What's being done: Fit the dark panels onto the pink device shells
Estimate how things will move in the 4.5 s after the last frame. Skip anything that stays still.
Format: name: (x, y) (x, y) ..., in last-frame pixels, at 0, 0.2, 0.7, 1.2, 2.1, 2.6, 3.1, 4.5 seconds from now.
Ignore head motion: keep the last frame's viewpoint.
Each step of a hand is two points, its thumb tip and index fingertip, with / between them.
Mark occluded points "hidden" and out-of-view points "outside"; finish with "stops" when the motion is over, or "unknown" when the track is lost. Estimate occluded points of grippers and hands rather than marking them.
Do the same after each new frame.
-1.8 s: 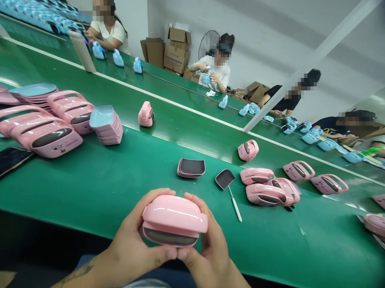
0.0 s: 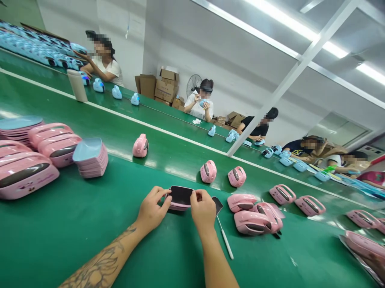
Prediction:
pink device shell with handle: (140, 146) (140, 146) (140, 146) (137, 175) (124, 281) outside (132, 286) (137, 273)
dark panel with pink rim: (182, 195) (183, 196) (194, 199) (208, 199) hidden hidden hidden hidden
left hand: (169, 196)/(171, 193) (169, 198)/(173, 193) (176, 194)/(183, 187) unknown
right hand: (195, 191)/(192, 196) (196, 192)/(194, 197) (213, 197)/(194, 190) (219, 196)/(201, 189) outside/(160, 247) outside/(158, 252) outside/(159, 252) outside/(151, 252)

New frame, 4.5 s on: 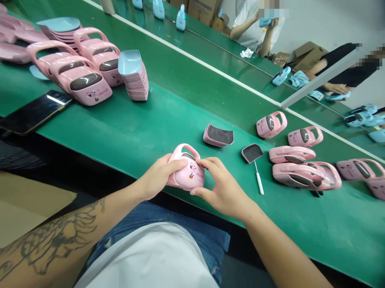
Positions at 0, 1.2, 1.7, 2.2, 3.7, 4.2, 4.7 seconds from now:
pink device shell with handle: (186, 169) (174, 181) (192, 194) (195, 193) (262, 116) (246, 99) (254, 104)
left hand: (189, 161)/(192, 160) (155, 176)/(172, 165) (183, 209)/(193, 169) (194, 209)/(200, 175) (195, 140)/(196, 134) (192, 138)/(191, 138) (198, 141)/(200, 143)
right hand: (191, 192)/(194, 162) (194, 192)/(177, 183) (195, 211)/(203, 175) (196, 210)/(204, 176) (254, 122)/(259, 119) (246, 105)/(249, 105) (251, 138)/(246, 141)

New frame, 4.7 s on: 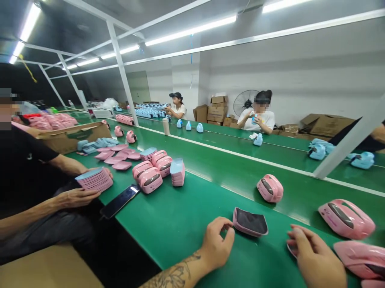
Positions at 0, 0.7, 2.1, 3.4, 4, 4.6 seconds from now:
stack of pink panels: (178, 175) (178, 175) (178, 175) (179, 174) (188, 198) (216, 228)
light blue panel: (177, 166) (177, 166) (177, 166) (177, 166) (185, 188) (213, 213)
left hand: (232, 228)/(235, 230) (241, 227)/(244, 231) (239, 224)/(240, 231) (189, 184)/(176, 180) (200, 211)/(184, 207) (221, 246)/(205, 229)
right hand: (291, 227)/(289, 229) (244, 234)/(237, 229) (243, 233)/(236, 229) (238, 237)/(232, 234) (234, 245)/(227, 241) (225, 260)/(229, 223)

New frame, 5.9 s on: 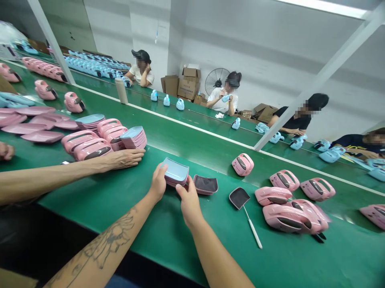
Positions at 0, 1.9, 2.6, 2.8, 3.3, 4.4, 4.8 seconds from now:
light blue panel: (176, 169) (17, 166) hidden hidden hidden hidden hidden
left hand: (165, 164)/(169, 164) (36, 163)/(15, 163) (198, 192)/(201, 190) (196, 187)/(198, 182) (193, 188)/(194, 180) (173, 165)/(167, 158) (174, 164)/(169, 155)
right hand: (177, 185)/(185, 171) (180, 206)/(176, 205) (219, 187)/(221, 182) stops

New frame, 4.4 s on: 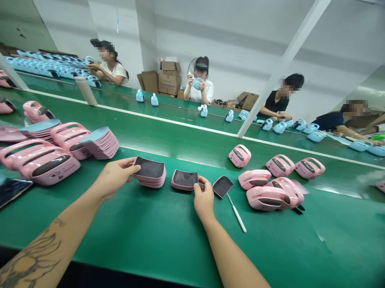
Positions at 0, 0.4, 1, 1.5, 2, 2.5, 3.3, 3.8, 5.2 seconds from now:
stack of pink panels: (151, 178) (151, 178) (151, 178) (151, 178) (151, 178) (151, 177) (158, 177) stops
small bunch of dark pink-rimmed panels: (149, 168) (147, 168) (189, 172) (186, 173) (185, 176) stops
left hand: (142, 166)/(138, 158) (141, 164)/(138, 155) (182, 169)/(179, 161) (181, 172)/(175, 161) (179, 175)/(178, 165) (138, 164)/(141, 162) (143, 164)/(149, 163) (149, 164)/(153, 160) (155, 167)/(157, 161)
right hand: (196, 183)/(197, 177) (197, 181)/(200, 176) (207, 177)/(200, 169) (201, 177)/(197, 170) (200, 177)/(199, 171) (196, 179)/(199, 170) (199, 180)/(200, 174) (202, 180)/(200, 177) (202, 180)/(200, 178)

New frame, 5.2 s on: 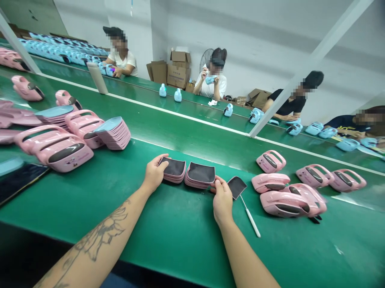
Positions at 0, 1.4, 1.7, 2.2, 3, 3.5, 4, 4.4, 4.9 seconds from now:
left hand: (169, 161)/(170, 155) (168, 164)/(169, 156) (168, 163)/(169, 156) (163, 161)/(161, 160) stops

